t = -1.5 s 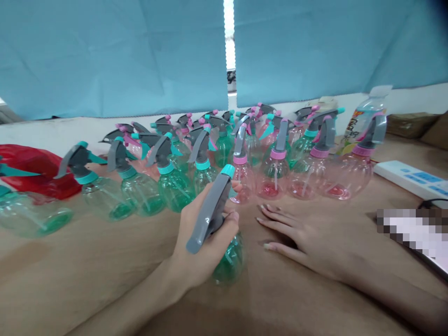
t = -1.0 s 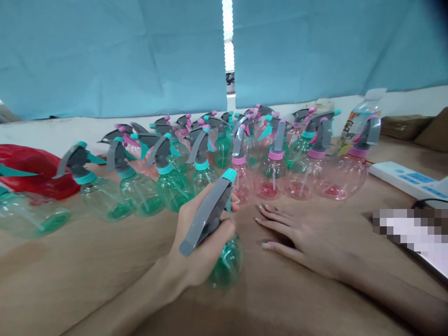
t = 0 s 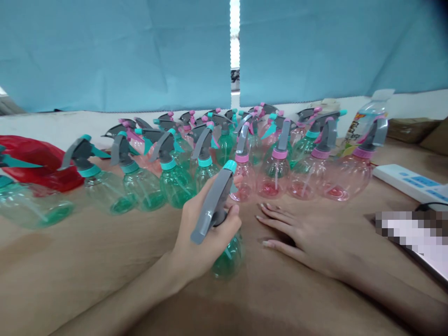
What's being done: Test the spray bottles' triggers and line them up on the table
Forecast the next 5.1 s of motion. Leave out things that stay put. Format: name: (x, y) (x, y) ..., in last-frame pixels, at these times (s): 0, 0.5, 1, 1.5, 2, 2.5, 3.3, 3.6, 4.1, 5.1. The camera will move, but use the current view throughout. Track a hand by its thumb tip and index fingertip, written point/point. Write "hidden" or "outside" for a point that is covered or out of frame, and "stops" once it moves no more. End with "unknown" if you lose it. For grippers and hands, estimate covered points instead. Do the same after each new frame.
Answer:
left hand: (235, 207)/(238, 187) (236, 207)/(237, 206) (236, 209)/(238, 199) (235, 208)/(239, 195) (235, 208)/(240, 185) (233, 206)/(236, 194) unknown

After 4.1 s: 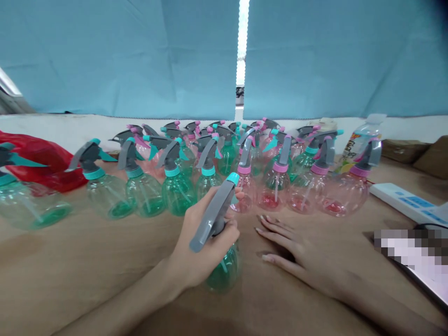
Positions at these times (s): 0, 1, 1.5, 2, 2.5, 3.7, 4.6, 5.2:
left hand: (232, 224)/(240, 202) (231, 222)/(241, 198) (235, 218)/(237, 209) (232, 218)/(234, 215) (229, 215)/(232, 208) (230, 214)/(234, 207) (234, 214)/(238, 200) (234, 214)/(235, 204)

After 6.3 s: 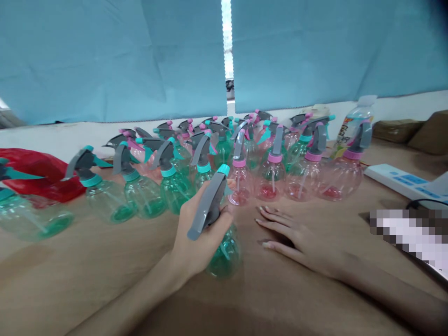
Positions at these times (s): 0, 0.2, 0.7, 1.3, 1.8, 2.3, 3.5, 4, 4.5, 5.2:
green spray bottle with grey head: (218, 229) (219, 229) (220, 229) (216, 237) (110, 269) (64, 232) hidden (67, 202) stops
green spray bottle with grey head: (104, 191) (104, 191) (104, 191) (104, 191) (104, 191) (104, 191) (97, 211) (94, 277) (208, 296) (219, 259)
left hand: (226, 207)/(228, 202) (227, 207)/(232, 195) (229, 210)/(232, 199) (224, 236)/(203, 186) (60, 285)/(76, 265) (28, 235)/(39, 223) unknown

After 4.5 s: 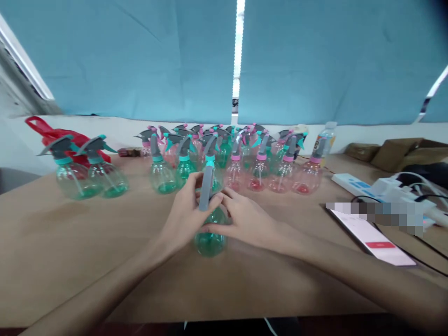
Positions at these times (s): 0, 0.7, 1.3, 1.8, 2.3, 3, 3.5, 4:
green spray bottle with grey head: (209, 218) (217, 204) (219, 198) (219, 196) (220, 197) (219, 195) stops
left hand: (220, 192)/(213, 179) (225, 184)/(227, 173) (225, 185)/(232, 179) (227, 184)/(231, 177) (232, 185)/(237, 171) (230, 181)/(235, 171) (226, 185)/(237, 175) (222, 183)/(227, 176)
right hand: (201, 230)/(209, 207) (247, 223)/(243, 208) (250, 224)/(243, 208) (252, 226)/(246, 209) (256, 224)/(252, 206) stops

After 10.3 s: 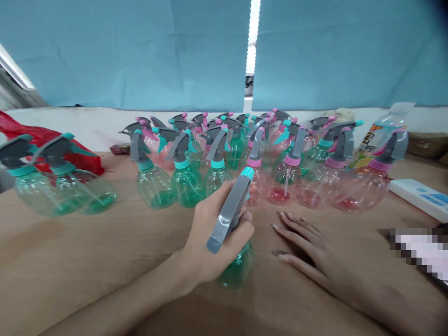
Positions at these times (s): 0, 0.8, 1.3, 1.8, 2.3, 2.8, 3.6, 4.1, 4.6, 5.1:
green spray bottle with grey head: (232, 236) (230, 239) (234, 240) (190, 260) (64, 241) (97, 200) (110, 188) (108, 188) (76, 197) (76, 197)
green spray bottle with grey head: (152, 176) (152, 176) (152, 176) (152, 176) (152, 176) (153, 184) (156, 182) (153, 184) (150, 189) (132, 249)
left hand: (247, 218)/(251, 204) (244, 218)/(250, 213) (242, 216)/(247, 204) (207, 221)/(207, 222) (92, 200)/(92, 198) (112, 173)/(115, 170) (122, 160)/(121, 165) (128, 178)/(109, 162) (89, 218)/(76, 196) (140, 229)/(128, 186)
right hand: (286, 256)/(276, 227) (285, 257)/(276, 227) (283, 256)/(275, 226) (238, 277)/(232, 244) (144, 212)/(160, 185) (134, 194)/(160, 170) (140, 189)/(158, 168) (137, 191)/(157, 175) (129, 197)/(155, 175) (117, 265)/(133, 231)

